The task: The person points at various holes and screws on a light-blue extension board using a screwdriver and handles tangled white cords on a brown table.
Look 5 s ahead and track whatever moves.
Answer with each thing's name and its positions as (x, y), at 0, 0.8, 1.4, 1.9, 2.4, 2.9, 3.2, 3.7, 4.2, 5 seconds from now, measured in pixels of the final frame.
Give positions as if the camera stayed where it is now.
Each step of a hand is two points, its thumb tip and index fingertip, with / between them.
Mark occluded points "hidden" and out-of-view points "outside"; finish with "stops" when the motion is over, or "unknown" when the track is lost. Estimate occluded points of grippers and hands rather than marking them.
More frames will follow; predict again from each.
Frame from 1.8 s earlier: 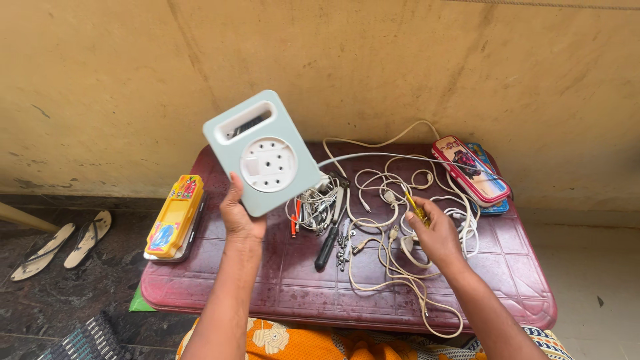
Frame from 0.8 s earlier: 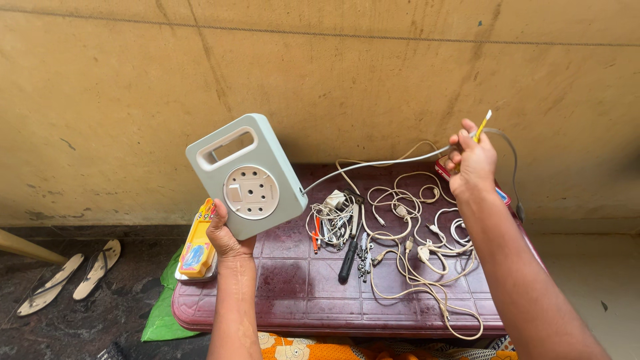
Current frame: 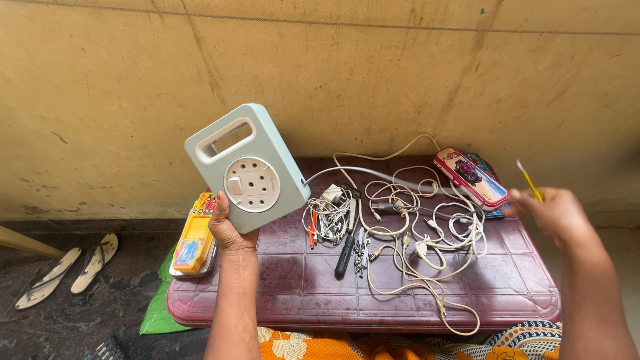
light-blue extension board: (247, 168) (351, 188) (379, 198) (388, 199) (360, 192) (377, 203) (382, 207) (379, 200) (353, 186) (387, 208)
yellow screwdriver: (531, 183) (401, 228) (388, 230) (400, 218) (424, 212) (405, 233) (403, 237) (427, 197) (439, 203) (406, 218)
left hand: (220, 194)/(235, 174) (330, 196)/(330, 188) (360, 204)/(354, 196) (386, 214)/(366, 201) (340, 196)/(339, 192) (352, 203)/(352, 193) (356, 206)/(356, 197) (354, 203)/(356, 200) (336, 201)/(337, 190) (386, 220)/(367, 205)
right hand: (514, 194)/(515, 202) (405, 234)/(402, 216) (401, 246)/(389, 227) (411, 234)/(398, 211) (431, 223)/(424, 206) (426, 238)/(409, 230) (416, 243)/(403, 231) (435, 208)/(433, 196) (438, 214)/(440, 191) (417, 239)/(403, 210)

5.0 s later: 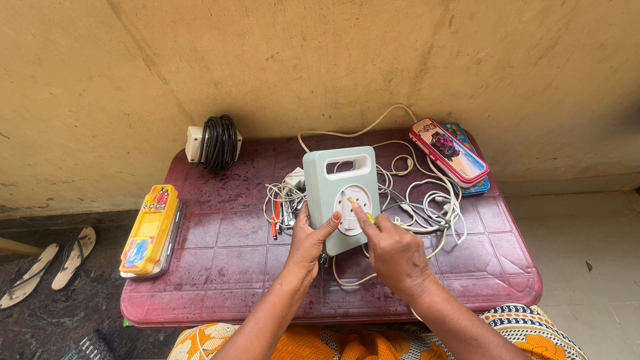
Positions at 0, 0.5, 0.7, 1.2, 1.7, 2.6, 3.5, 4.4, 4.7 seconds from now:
light-blue extension board: (343, 198) (316, 184) (313, 183) (330, 189) (327, 187) (322, 188) (344, 198) (327, 189) (323, 189)
yellow screwdriver: (361, 210) (363, 213) (344, 227) (341, 227) (370, 198) (347, 218) (360, 212) (356, 227) (351, 229)
left hand: (340, 214)/(324, 195) (293, 195)/(295, 185) (285, 193)/(291, 182) (310, 200)/(305, 186) (305, 194)/(308, 189) (300, 196)/(300, 187) (344, 211)/(326, 197) (301, 199)/(299, 185) (303, 198)/(302, 188)
right hand: (375, 233)/(356, 202) (375, 231)/(358, 206) (362, 245)/(344, 223) (361, 247)/(340, 222) (375, 209)/(370, 189) (362, 237)/(351, 215) (371, 229)/(353, 206) (378, 235)/(359, 224) (366, 238)/(354, 226)

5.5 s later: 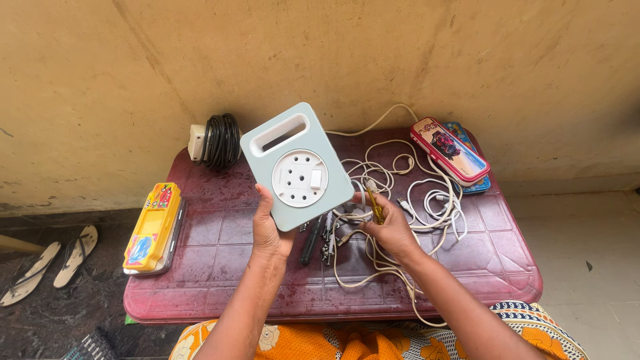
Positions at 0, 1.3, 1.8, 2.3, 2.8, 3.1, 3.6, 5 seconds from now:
light-blue extension board: (297, 167) (323, 188) (340, 194) (343, 194) (329, 187) (332, 189) (339, 183) (189, 152)
yellow screwdriver: (375, 205) (379, 197) (341, 221) (376, 197) (362, 224) (361, 228) (359, 221) (369, 224)
left hand: (259, 185)/(284, 173) (299, 188)/(303, 185) (313, 195)/(318, 192) (326, 199)/(321, 192) (301, 191)/(304, 182) (311, 197)/(310, 186) (333, 202)/(319, 189) (164, 180)/(178, 160)
right hand: (359, 222)/(357, 197) (391, 213)/(384, 193) (362, 239)/(341, 217) (383, 209)/(377, 189) (370, 236)/(362, 222) (365, 238)/(357, 224) (356, 227)/(352, 213) (370, 185)/(367, 171)

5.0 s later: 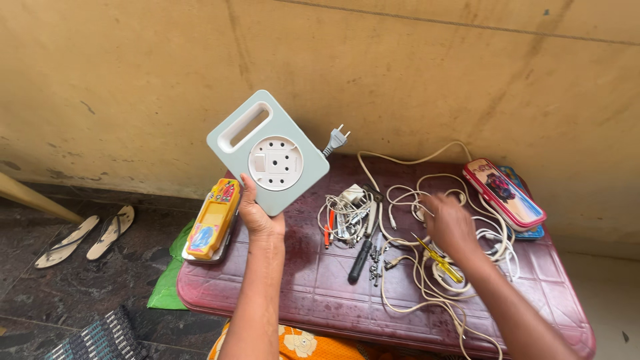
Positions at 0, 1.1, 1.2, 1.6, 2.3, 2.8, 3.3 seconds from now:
light-blue extension board: (267, 153) (280, 151) (284, 153) (286, 155) (343, 174) (352, 123) (336, 136)
thick white cord: (464, 147) (441, 228) (419, 250) (391, 282) (318, 270) stops
left hand: (244, 175)/(253, 159) (256, 172)/(263, 156) (259, 173)/(266, 157) (262, 174)/(269, 159) (312, 184)/(314, 171) (313, 178)/(304, 168) (310, 174)/(309, 168)
right hand: (424, 210)/(423, 196) (467, 245)/(456, 236) (445, 266)/(426, 255) (409, 290)/(392, 273) (363, 181)/(362, 147) (363, 130)/(374, 107) (347, 138)/(349, 121)

